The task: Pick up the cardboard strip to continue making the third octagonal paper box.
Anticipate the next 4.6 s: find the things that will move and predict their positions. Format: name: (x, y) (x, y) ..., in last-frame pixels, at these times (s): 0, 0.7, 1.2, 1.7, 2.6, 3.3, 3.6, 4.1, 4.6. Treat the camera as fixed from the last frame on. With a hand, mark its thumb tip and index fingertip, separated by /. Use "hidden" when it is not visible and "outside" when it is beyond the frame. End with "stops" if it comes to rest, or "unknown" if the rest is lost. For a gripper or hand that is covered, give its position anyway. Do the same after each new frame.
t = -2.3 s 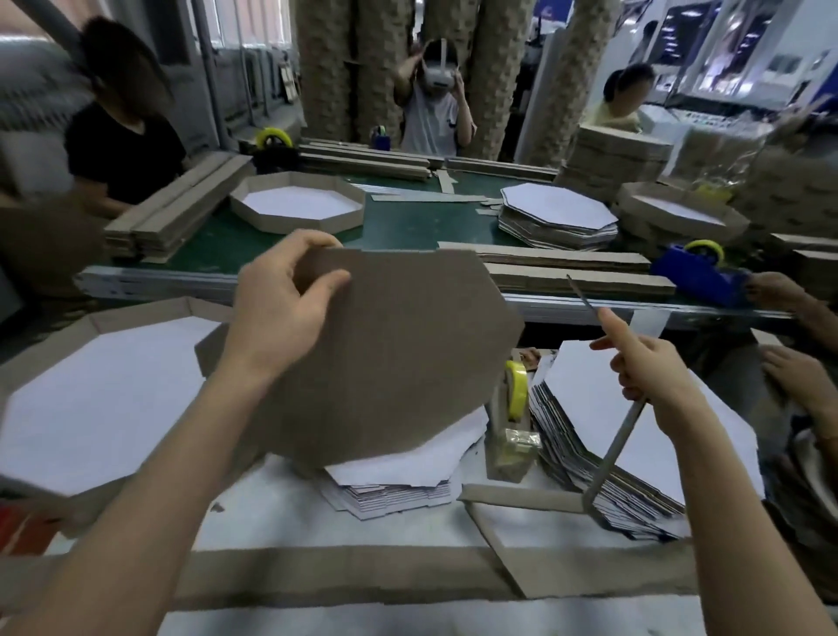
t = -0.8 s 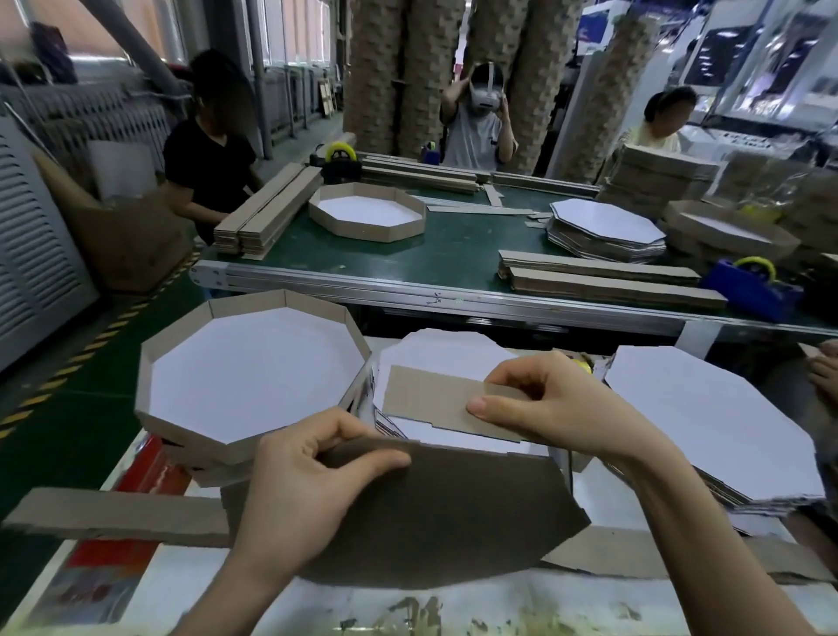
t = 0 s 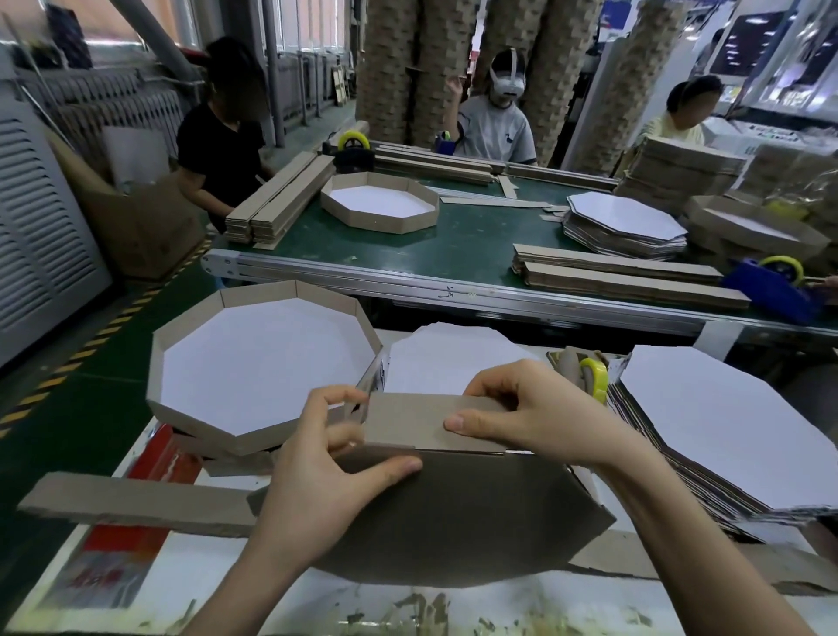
octagonal cardboard base panel: (439, 515) (454, 519) (450, 518) (461, 520) (521, 479) (535, 469) (532, 472) (465, 505) (419, 558)
creased cardboard side strip: (426, 422) (448, 424) (444, 424) (468, 430) (546, 393) (562, 383) (559, 384) (491, 401) (454, 435)
left hand: (423, 465)/(371, 392) (447, 464)/(433, 372) (441, 456)/(436, 380) (463, 453)/(475, 419) (537, 413)/(545, 392) (551, 400)/(554, 380) (543, 402)/(548, 380) (469, 424)/(473, 397) (450, 459)/(441, 404)
right hand: (444, 418)/(468, 424) (460, 407)/(478, 426) (456, 404)/(477, 426) (473, 401)/(487, 431) (595, 434)/(597, 434) (607, 451)/(598, 455) (618, 467)/(612, 471) (543, 347)/(577, 317) (493, 404)/(516, 363)

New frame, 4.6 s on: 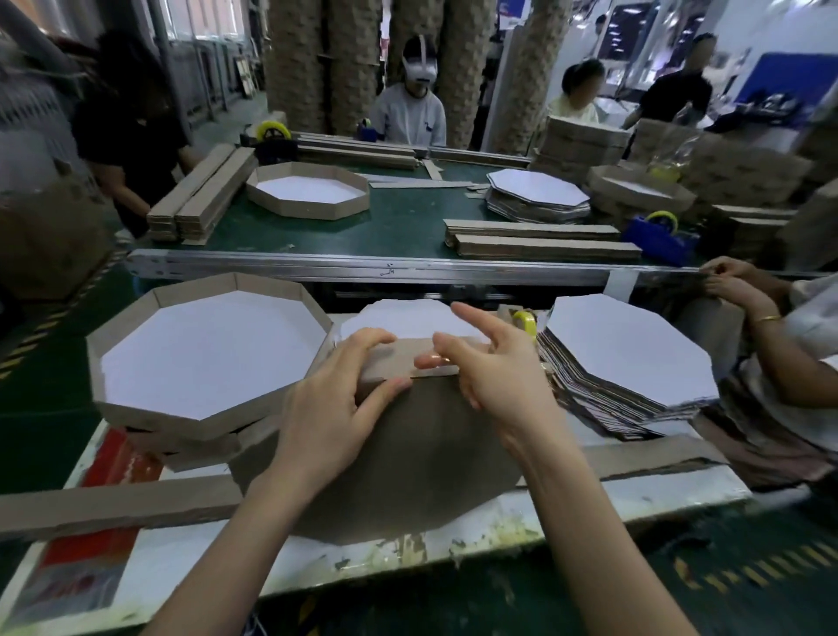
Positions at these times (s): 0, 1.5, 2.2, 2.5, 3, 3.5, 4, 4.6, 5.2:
octagonal cardboard base panel: (393, 459) (399, 459) (425, 457) (419, 443) (399, 459) (407, 467) (417, 467) (445, 420) (469, 382)
creased cardboard side strip: (409, 358) (440, 356) (466, 378) (452, 364) (396, 382) (404, 388) (414, 383) (490, 336) (496, 310)
left hand: (408, 377)/(395, 336) (442, 380)/(448, 362) (508, 388)/(478, 293) (484, 385)/(445, 302) (388, 418)/(363, 345) (405, 413)/(384, 349) (413, 405)/(425, 376) (480, 344)/(488, 338) (490, 317)/(495, 311)
right hand: (438, 332)/(454, 301) (436, 418)/(459, 323) (471, 356)/(455, 345) (465, 342)/(480, 378) (426, 364)/(426, 369) (425, 370)/(428, 375) (428, 367)/(430, 375) (542, 359)/(538, 361) (539, 356)/(535, 357)

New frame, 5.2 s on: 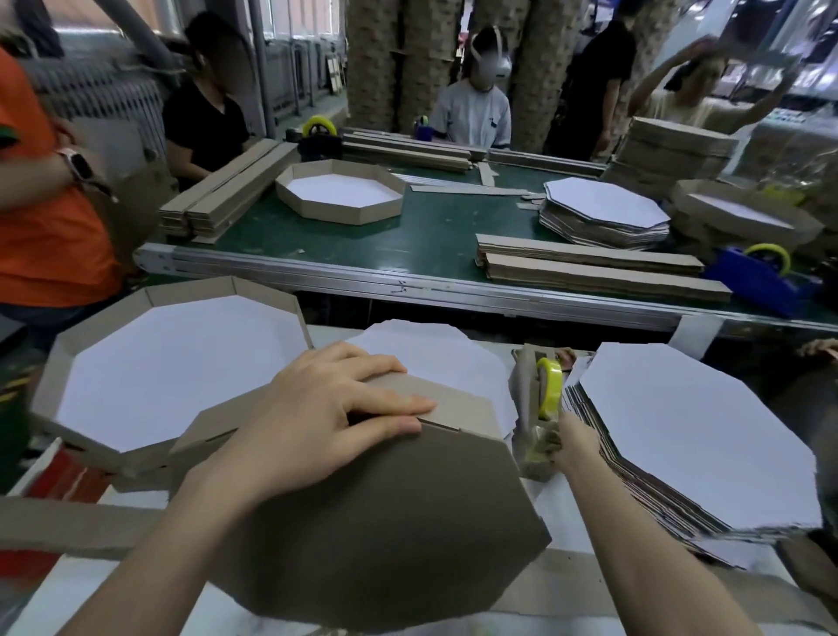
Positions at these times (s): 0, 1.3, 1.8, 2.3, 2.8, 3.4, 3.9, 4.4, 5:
octagonal cardboard base panel: (367, 518) (243, 586) outside outside outside outside outside outside outside
creased cardboard side strip: (439, 404) (326, 443) (273, 494) (279, 493) (292, 491) (320, 500) (383, 518) (327, 502) (301, 522)
left hand: (419, 419)/(442, 401) (271, 480)/(316, 433) (231, 534)/(268, 421) (220, 551)/(299, 484) (220, 552)/(297, 497) (277, 564)/(294, 489) (406, 584)/(396, 404) (240, 592)/(266, 441) (223, 587)/(277, 508)
right hand: (554, 424)/(549, 424) (400, 355)/(429, 321) (307, 476)/(345, 425) (294, 518)/(338, 455) (283, 528)/(288, 464) (424, 460)/(413, 414) (415, 443)/(403, 509) (384, 483)/(381, 473) (340, 475)/(329, 488)

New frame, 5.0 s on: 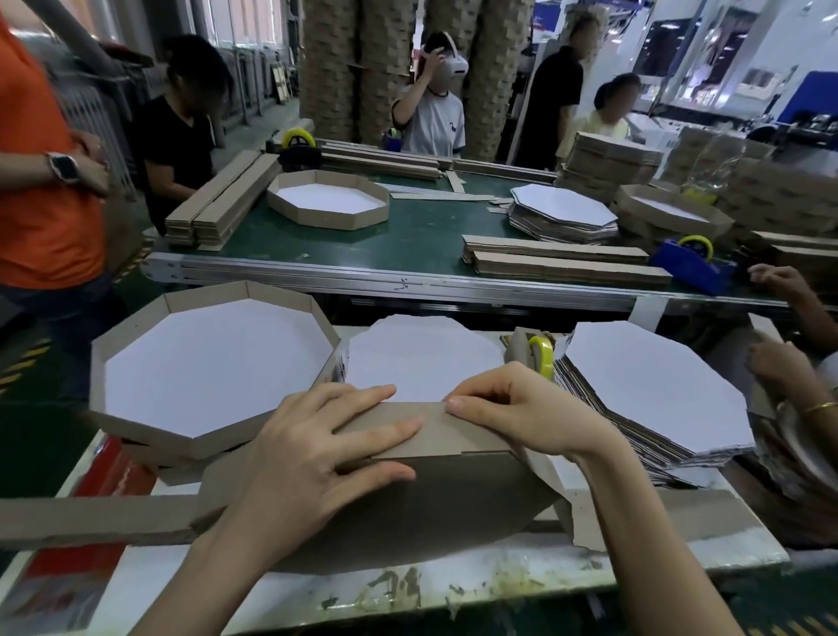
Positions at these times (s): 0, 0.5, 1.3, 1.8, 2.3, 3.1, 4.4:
octagonal cardboard base panel: (393, 511) (424, 494) (453, 463) (477, 434) (482, 430) (441, 457) (370, 527)
creased cardboard side strip: (432, 431) (449, 421) (515, 382) (531, 356) (530, 348) (481, 368) (436, 398)
left hand: (408, 463)/(416, 421) (425, 446)/(428, 406) (505, 395)/(513, 382) (522, 362)/(522, 354) (518, 357)/(519, 349) (454, 384)/(458, 366) (409, 428)/(418, 400)
right hand: (448, 401)/(435, 414) (456, 389)/(453, 408) (546, 377)/(543, 382) (548, 392)/(544, 395) (558, 421)/(551, 423) (496, 353)/(512, 323) (438, 419)/(446, 391)

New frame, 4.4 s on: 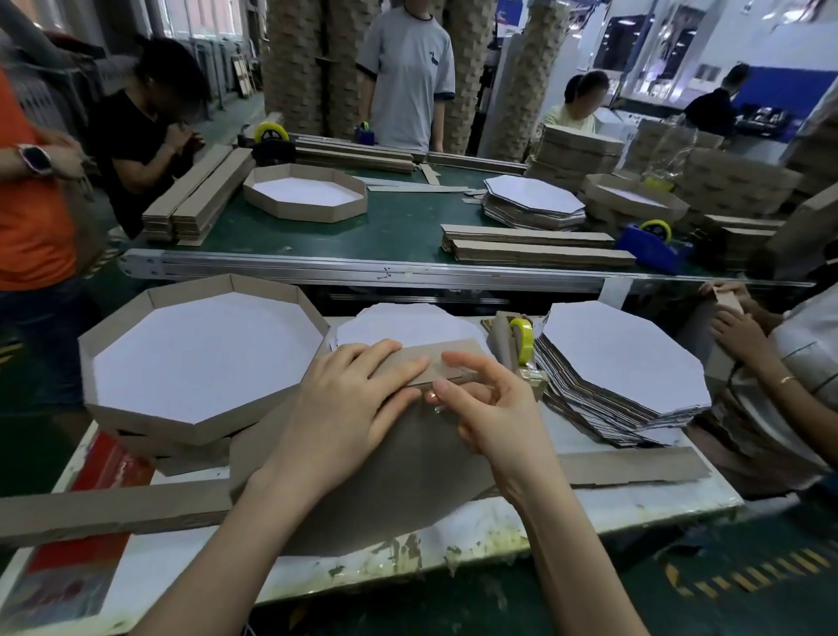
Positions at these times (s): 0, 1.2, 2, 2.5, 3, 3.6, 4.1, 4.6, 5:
octagonal cardboard base panel: (380, 479) (405, 462) (438, 448) (422, 469) (419, 465) (422, 463) (413, 463) (429, 460) (445, 431)
creased cardboard side strip: (432, 362) (453, 370) (451, 366) (425, 395) (433, 385) (434, 389) (426, 385) (454, 378) (473, 350)
left hand: (411, 388)/(415, 367) (435, 421)/(429, 363) (457, 398)/(414, 322) (402, 440)/(363, 367) (432, 411)/(421, 354) (421, 415)/(424, 358) (402, 407)/(414, 374) (436, 397)/(454, 383) (446, 367)/(460, 354)
right hand: (435, 380)/(441, 356) (516, 339)/(505, 322) (477, 342)/(482, 369) (453, 365)/(452, 374) (450, 365)/(450, 372) (444, 369)/(445, 375) (442, 367)/(438, 370) (489, 344)/(473, 349) (545, 385)/(544, 385)

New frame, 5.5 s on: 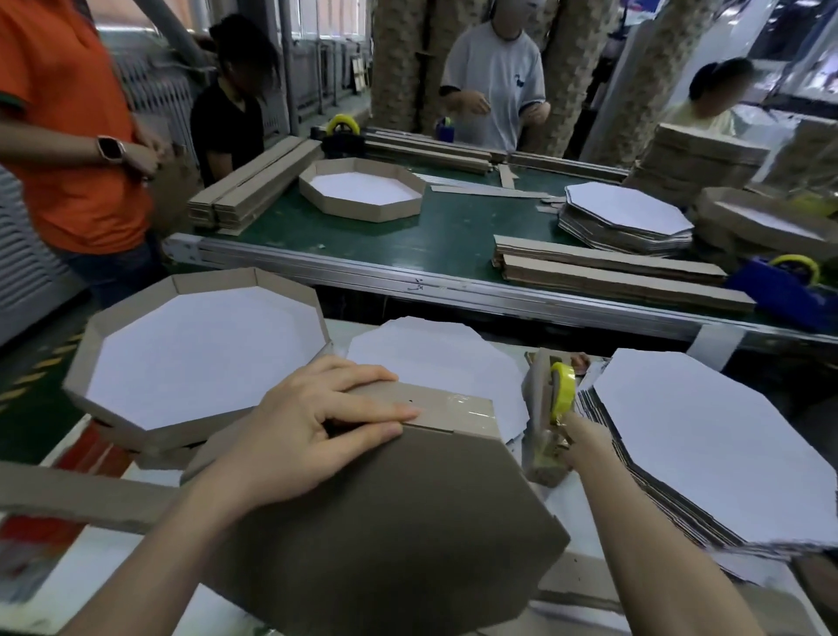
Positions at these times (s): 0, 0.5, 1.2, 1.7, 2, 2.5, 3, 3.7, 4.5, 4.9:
octagonal cardboard base panel: (380, 527) (385, 532) (350, 565) (297, 623) outside outside outside (282, 634) (312, 621) (320, 634)
creased cardboard side strip: (439, 410) (439, 411) (420, 437) (379, 472) (388, 490) (395, 492) (399, 494) (429, 490) (433, 469) (432, 505)
left hand: (395, 424)/(423, 405) (400, 426)/(425, 403) (380, 458)/(410, 429) (362, 503)/(366, 420) (354, 519)/(386, 438) (352, 527)/(400, 472) (343, 510)/(412, 458) (415, 495)/(438, 460) (409, 516)/(415, 413) (466, 536)/(458, 377)
right hand: (557, 423)/(557, 428) (585, 471)/(578, 466) (511, 354)/(542, 328) (433, 430)/(457, 422) (423, 501)/(449, 523) (412, 533)/(439, 565) (391, 528)/(437, 564) (400, 523)/(437, 573) (529, 480)/(512, 456) (435, 450)/(425, 425)

